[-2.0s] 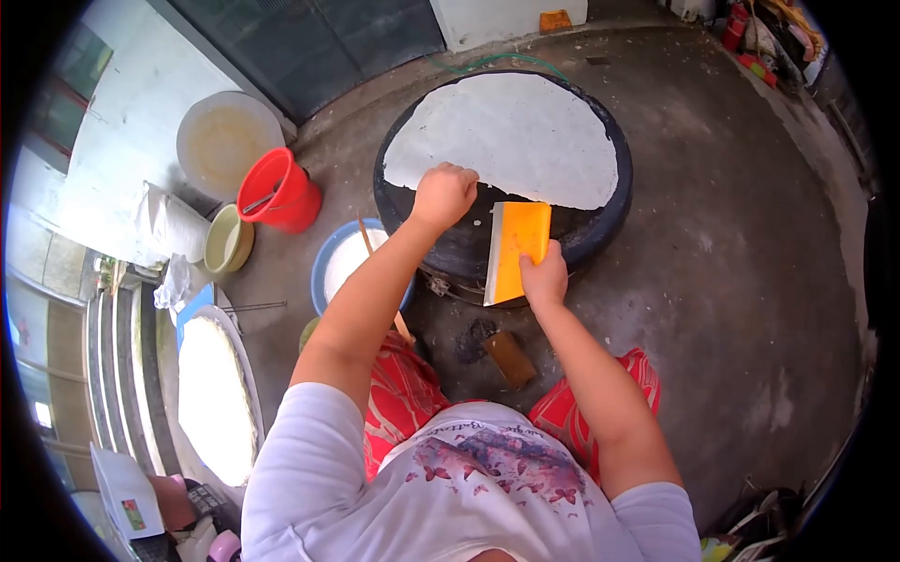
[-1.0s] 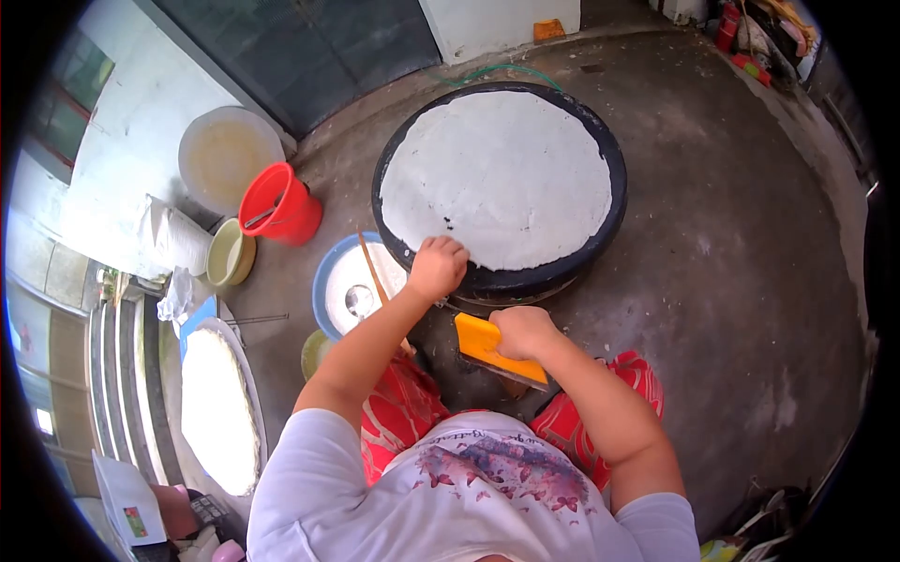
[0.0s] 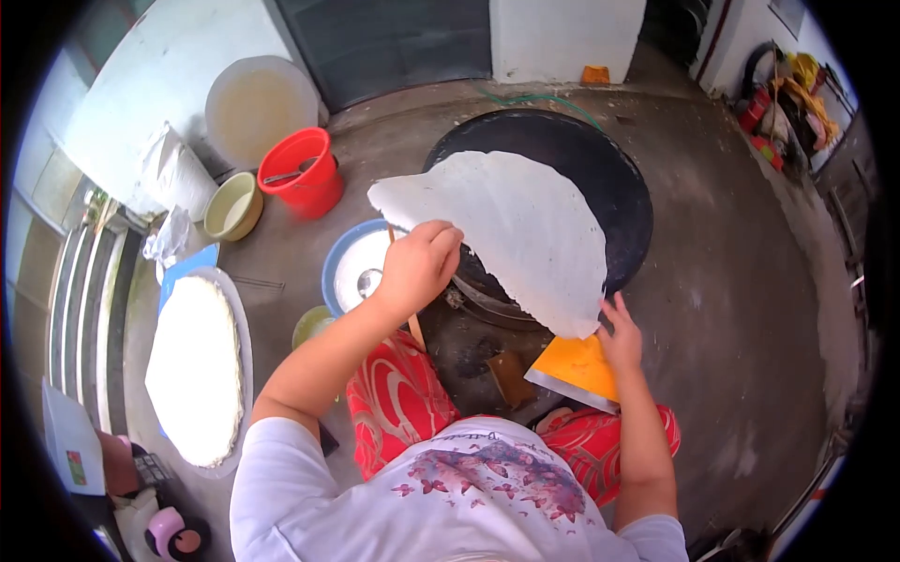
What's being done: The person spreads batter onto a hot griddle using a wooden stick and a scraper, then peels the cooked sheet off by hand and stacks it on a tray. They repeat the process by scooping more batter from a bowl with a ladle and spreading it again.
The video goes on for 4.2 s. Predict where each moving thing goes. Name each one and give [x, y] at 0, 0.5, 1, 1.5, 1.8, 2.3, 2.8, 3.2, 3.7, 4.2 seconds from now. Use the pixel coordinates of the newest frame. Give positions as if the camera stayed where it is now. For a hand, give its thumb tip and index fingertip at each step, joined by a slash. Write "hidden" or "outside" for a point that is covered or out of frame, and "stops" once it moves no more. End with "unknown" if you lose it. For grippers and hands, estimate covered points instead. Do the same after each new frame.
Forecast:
large round cooked white sheet: [513, 229] [316, 144] [190, 351] [211, 364] [212, 368] [196, 378] [198, 373] [169, 374] [199, 374] [198, 372]
yellow scraper with metal blade: [577, 371] [438, 244] [314, 329] [377, 250] [389, 234] [328, 268] [347, 316] [345, 322] [346, 323] [321, 309]
left hand: [452, 247]/[457, 239] [171, 170]/[175, 162] [172, 443]/[165, 431] [192, 458]/[188, 447] [197, 463]/[193, 452] [237, 408]/[209, 392] [221, 379]/[221, 378] [155, 401]/[161, 399] [232, 388]/[225, 378] [256, 392]/[231, 376]
right hand: [601, 325]/[615, 290] [398, 161]/[402, 151] [223, 307]/[207, 292] [329, 222]/[330, 213] [356, 227]/[359, 227] [269, 278]/[277, 302] [290, 312]/[295, 337] [286, 320]/[287, 332] [296, 322]/[295, 335] [298, 325]/[292, 325]

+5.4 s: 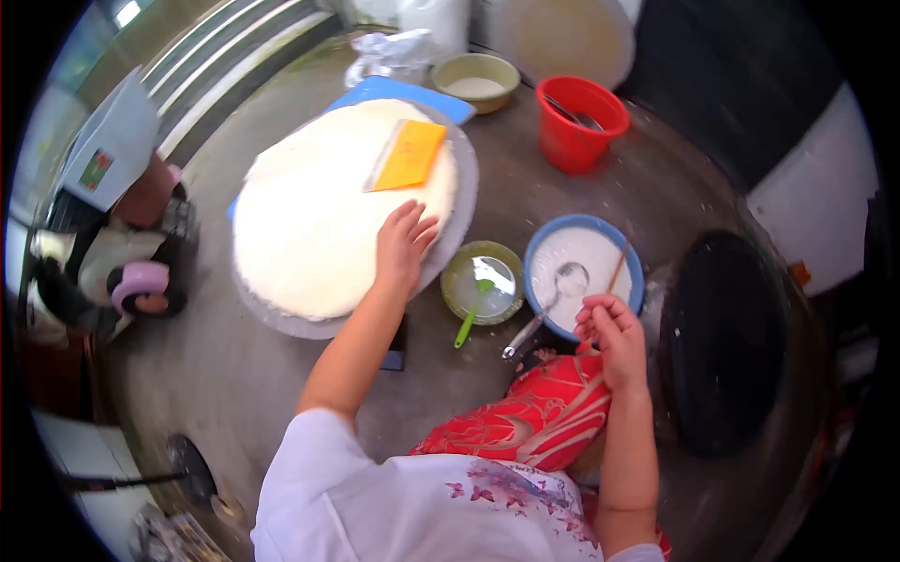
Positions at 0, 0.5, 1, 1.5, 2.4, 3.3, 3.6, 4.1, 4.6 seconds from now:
long wooden spreading stick: [613, 278] [601, 306] [628, 381] [681, 353] [670, 355] [674, 354] [672, 351] [676, 349] [684, 345]
metal ladle: [547, 308] [547, 308] [547, 308] [554, 301] [568, 298] [580, 279] [575, 292] [564, 316] [589, 285]
left hand: [417, 210]/[415, 203] [488, 352]/[490, 339] [517, 329]/[512, 318] [550, 311]/[556, 320] [553, 311]/[553, 304] [564, 313]/[567, 303] [562, 307]/[563, 294] [559, 326]/[559, 331] [581, 304]/[586, 310]
right hand: [596, 309]/[587, 302] [573, 348]/[578, 350] [643, 429]/[658, 408] [674, 440]/[672, 436] [664, 442]/[664, 437] [663, 443]/[664, 438] [665, 442]/[665, 437] [665, 437]/[665, 433] [676, 437]/[671, 430]

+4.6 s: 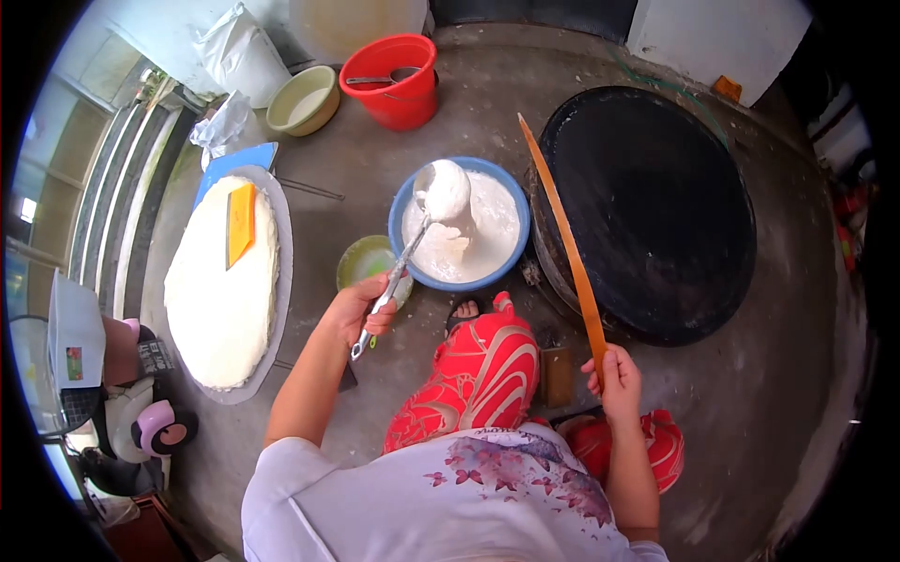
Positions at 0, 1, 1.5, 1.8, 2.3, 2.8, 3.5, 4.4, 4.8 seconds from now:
long wooden spreading stick: [570, 244] [578, 262] [589, 260] [623, 255] [655, 227] [628, 206] [623, 227] [605, 188] [629, 165]
metal ladle: [412, 244] [416, 255] [406, 191] [475, 127] [570, 151] [565, 175] [578, 127] [472, 202] [458, 238]
left hand: [386, 275]/[405, 275] [396, 288]/[408, 285] [376, 243]/[400, 230] [440, 164]/[466, 155] [571, 183]/[573, 167] [575, 214]/[560, 194] [578, 147]/[579, 136] [459, 225]/[480, 212] [447, 260]/[462, 249]
right hand: [603, 355]/[595, 348] [597, 368]/[603, 350] [606, 368]/[609, 360] [640, 369]/[646, 345] [676, 313]/[684, 282] [654, 282]/[658, 252] [661, 309]/[662, 277] [640, 258]/[639, 230] [656, 234]/[659, 206]

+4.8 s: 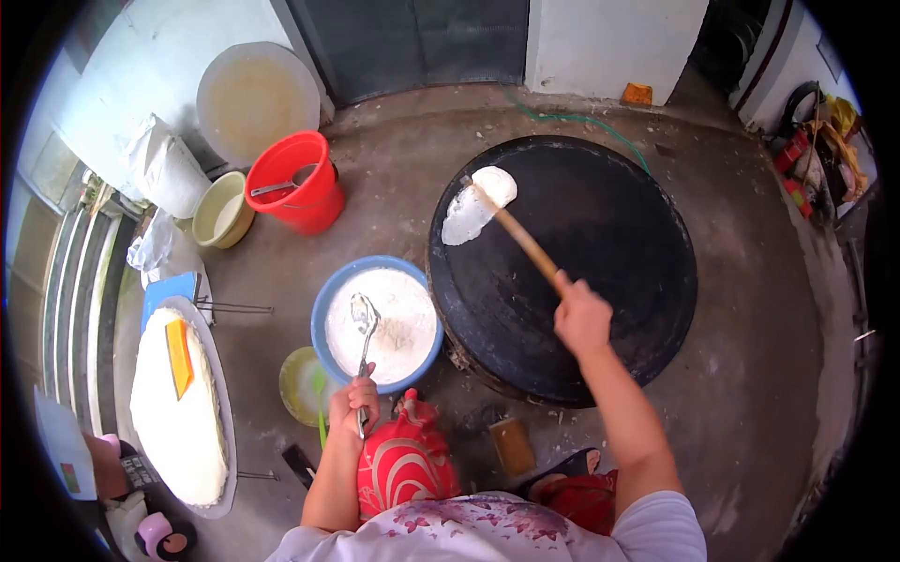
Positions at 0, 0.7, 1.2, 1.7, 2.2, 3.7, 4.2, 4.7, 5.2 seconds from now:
long wooden spreading stick: [523, 237] [559, 212] [550, 225] [555, 208] [610, 226] [686, 242] [654, 244] [668, 263] [596, 257]
metal ladle: [364, 354] [365, 354] [365, 353] [365, 352] [364, 351] [341, 353] [362, 358] [354, 363] [351, 362]
left hand: [358, 378]/[370, 364] [361, 379]/[371, 367] [360, 377]/[369, 365] [361, 376]/[370, 365] [359, 374]/[368, 365] [334, 376]/[346, 365] [348, 385]/[366, 374] [344, 389]/[360, 380] [341, 387]/[355, 380]
right hand: [567, 301]/[565, 272] [589, 269]/[588, 243] [567, 282]/[574, 253] [577, 265]/[585, 237] [607, 284]/[621, 258] [688, 292]/[689, 277] [669, 284]/[661, 276] [666, 305]/[667, 296] [616, 295]/[615, 283]

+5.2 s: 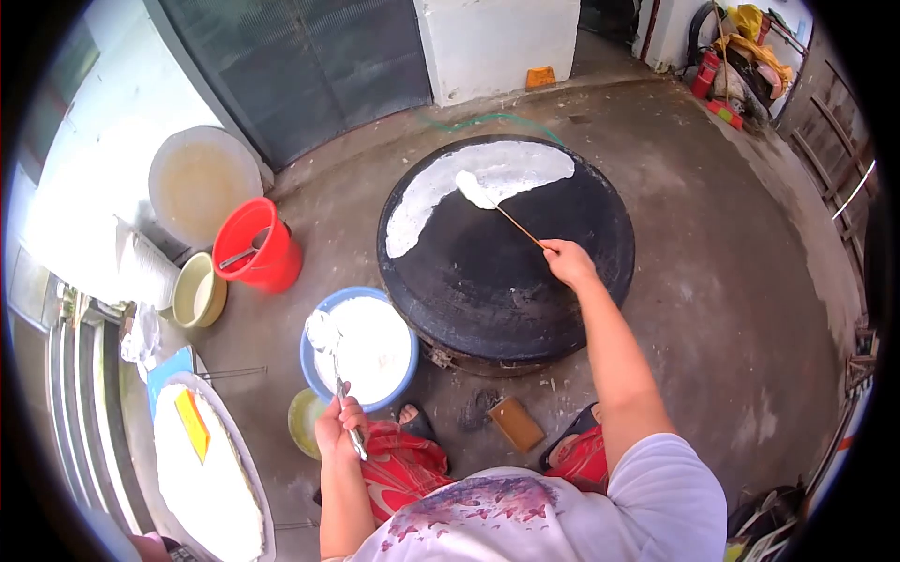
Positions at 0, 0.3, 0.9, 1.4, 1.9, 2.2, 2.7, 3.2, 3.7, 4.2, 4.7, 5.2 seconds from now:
long wooden spreading stick: [519, 226] [511, 233] [556, 234] [470, 269] [475, 287] [468, 318] [408, 310] [400, 333] [437, 348] [475, 374] [475, 367] [518, 372]
metal ladle: [336, 372] [337, 372] [333, 378] [329, 382] [326, 387] [327, 390] [317, 394] [315, 397] [317, 399] [322, 399] [329, 396] [336, 392]
right hand: [547, 252]/[544, 242] [537, 261]/[536, 252] [579, 276]/[578, 266] [506, 288]/[503, 277] [532, 317]/[529, 304] [515, 353]/[512, 341] [433, 358]/[430, 323] [407, 376]/[411, 336] [431, 380]/[446, 343] [465, 412]/[482, 373] [493, 411]/[497, 374] [533, 405]/[530, 378]

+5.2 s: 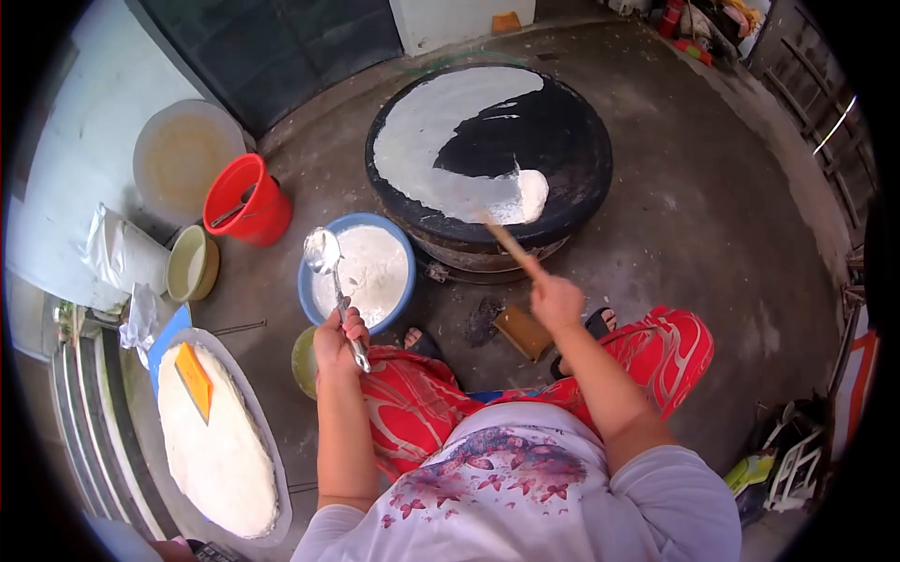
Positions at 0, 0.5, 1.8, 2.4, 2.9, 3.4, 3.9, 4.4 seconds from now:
long wooden spreading stick: [517, 253] [579, 203] [598, 133] [578, 112] [568, 79] [576, 122] [593, 132] [520, 133]
metal ladle: [337, 291] [346, 282] [364, 254] [369, 247] [372, 240] [371, 240] [363, 255] [358, 262]
left hand: [335, 308]/[346, 299] [342, 300]/[352, 292] [359, 272]/[371, 264] [362, 267]/[375, 257] [366, 260]/[378, 251] [367, 264]/[376, 253] [359, 275]/[368, 266] [357, 283]/[364, 274]
right hand: [538, 288]/[530, 257] [603, 252]/[599, 224] [641, 164]/[629, 148] [613, 134]/[599, 116] [592, 102]/[585, 93] [592, 133]/[584, 130] [599, 150]/[595, 145] [554, 149]/[548, 146]

